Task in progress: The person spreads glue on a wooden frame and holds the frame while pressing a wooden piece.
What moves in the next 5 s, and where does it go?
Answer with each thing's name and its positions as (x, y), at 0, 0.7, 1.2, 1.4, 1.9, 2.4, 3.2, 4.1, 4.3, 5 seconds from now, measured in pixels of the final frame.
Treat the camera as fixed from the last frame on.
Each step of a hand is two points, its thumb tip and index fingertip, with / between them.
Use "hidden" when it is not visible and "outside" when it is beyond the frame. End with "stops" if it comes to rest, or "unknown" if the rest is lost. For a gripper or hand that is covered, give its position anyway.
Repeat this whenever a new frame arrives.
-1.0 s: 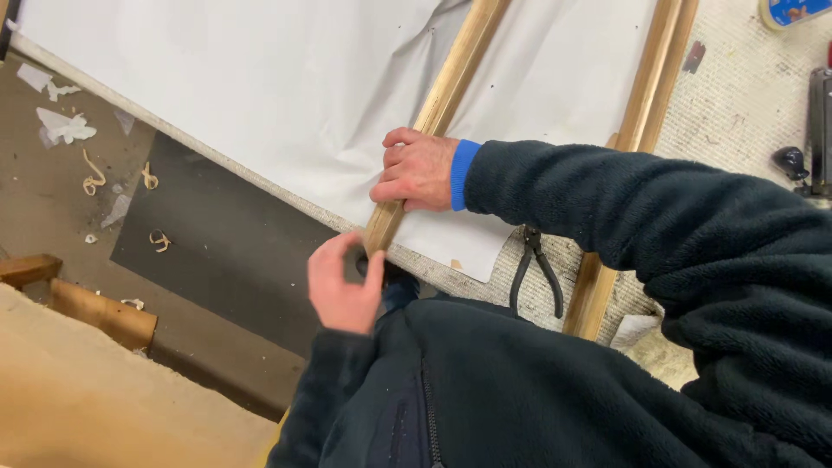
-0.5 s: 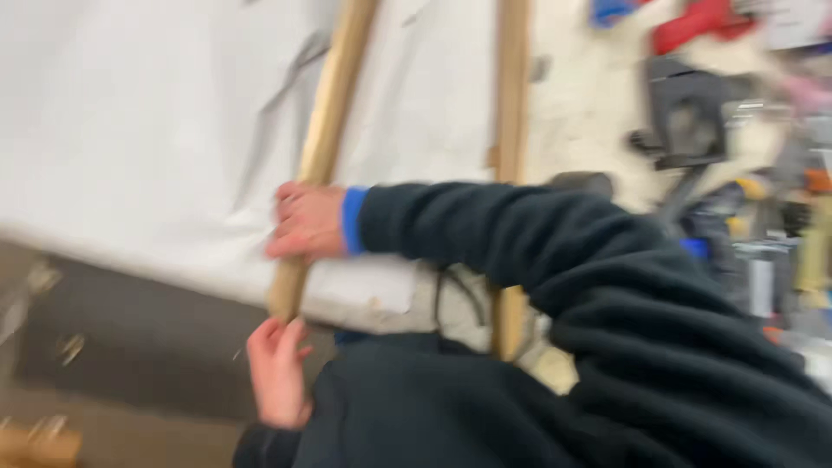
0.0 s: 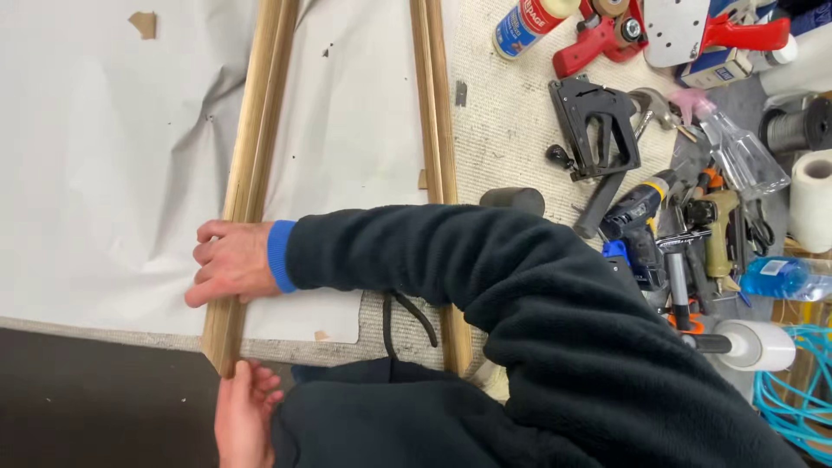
long gold wooden frame moulding: (255, 143) (252, 135) (247, 149) (251, 163) (252, 151) (252, 157) (253, 159) (251, 155) (256, 139) (255, 142)
left hand: (241, 364)/(262, 366) (238, 373)/(200, 370) (230, 346)/(211, 333) (237, 342)/(221, 327) (234, 332)/(217, 319) (233, 330)/(218, 314) (241, 331)/(224, 314) (234, 331)/(220, 318) stops
right hand: (244, 289)/(207, 293) (232, 279)/(199, 297) (258, 256)/(193, 223) (382, 200)/(295, 235) (352, 235)/(264, 285) (338, 257)/(263, 305) (323, 266)/(256, 305) (404, 257)/(372, 344) (383, 283)/(355, 347) (313, 298)/(276, 338)

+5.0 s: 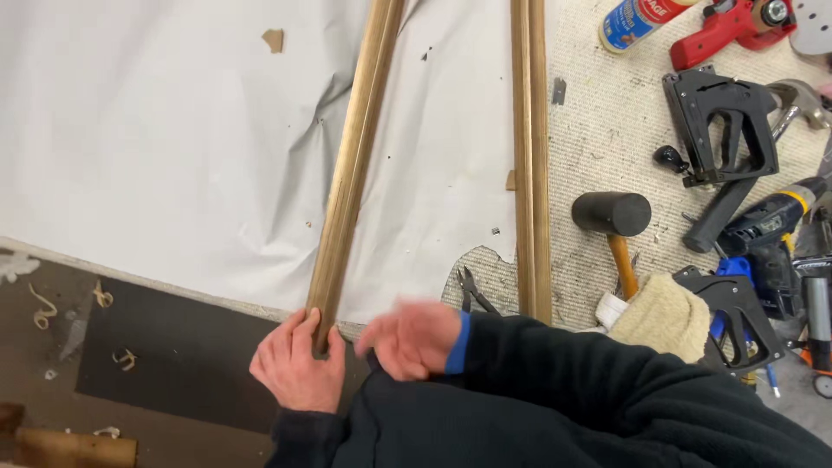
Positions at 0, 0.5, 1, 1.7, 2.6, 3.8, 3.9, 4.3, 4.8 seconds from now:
long gold wooden frame moulding: (354, 153) (358, 128) (356, 122) (362, 111) (357, 145) (356, 154) (359, 150) (363, 133) (353, 145)
left hand: (325, 326)/(315, 314) (325, 330)/(311, 317) (317, 329)/(308, 316) (326, 326)/(310, 312) (321, 328)/(313, 321) (333, 321)/(315, 303) (339, 299)/(321, 278) (344, 287)/(329, 272) (334, 300)/(308, 284)
right hand: (399, 306)/(364, 340) (567, 171)/(489, 151) (542, 180)/(469, 164) (401, 300)/(393, 351) (318, 280)/(280, 241) (345, 249)/(340, 238) (348, 252)/(339, 238) (336, 267)/(306, 250) (341, 256)/(298, 247)

